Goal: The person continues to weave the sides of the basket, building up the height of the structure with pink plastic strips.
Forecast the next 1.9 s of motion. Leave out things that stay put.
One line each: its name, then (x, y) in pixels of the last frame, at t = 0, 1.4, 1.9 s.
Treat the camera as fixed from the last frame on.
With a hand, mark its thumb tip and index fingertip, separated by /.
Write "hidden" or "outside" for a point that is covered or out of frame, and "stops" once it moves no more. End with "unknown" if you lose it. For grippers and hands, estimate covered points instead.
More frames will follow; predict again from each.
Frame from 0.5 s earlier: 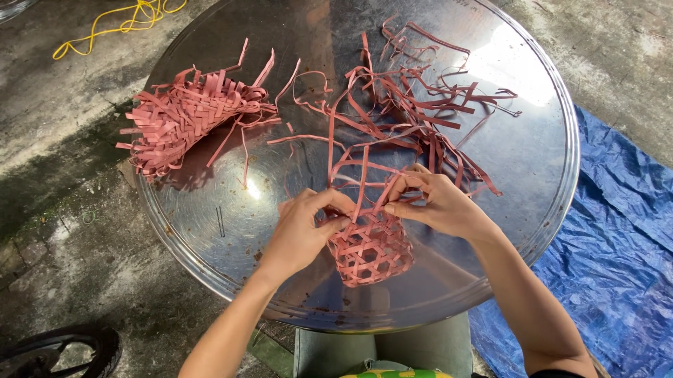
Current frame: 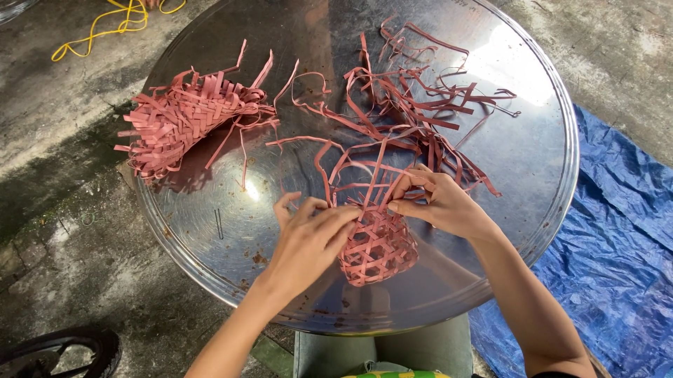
small pink open-weave basket: (376, 246) (371, 212) (379, 217)
left hand: (352, 229)/(360, 214) (368, 243)/(377, 177) (371, 251)/(381, 185)
right hand: (386, 206)/(389, 205) (426, 158)/(445, 127) (390, 186)/(380, 174)

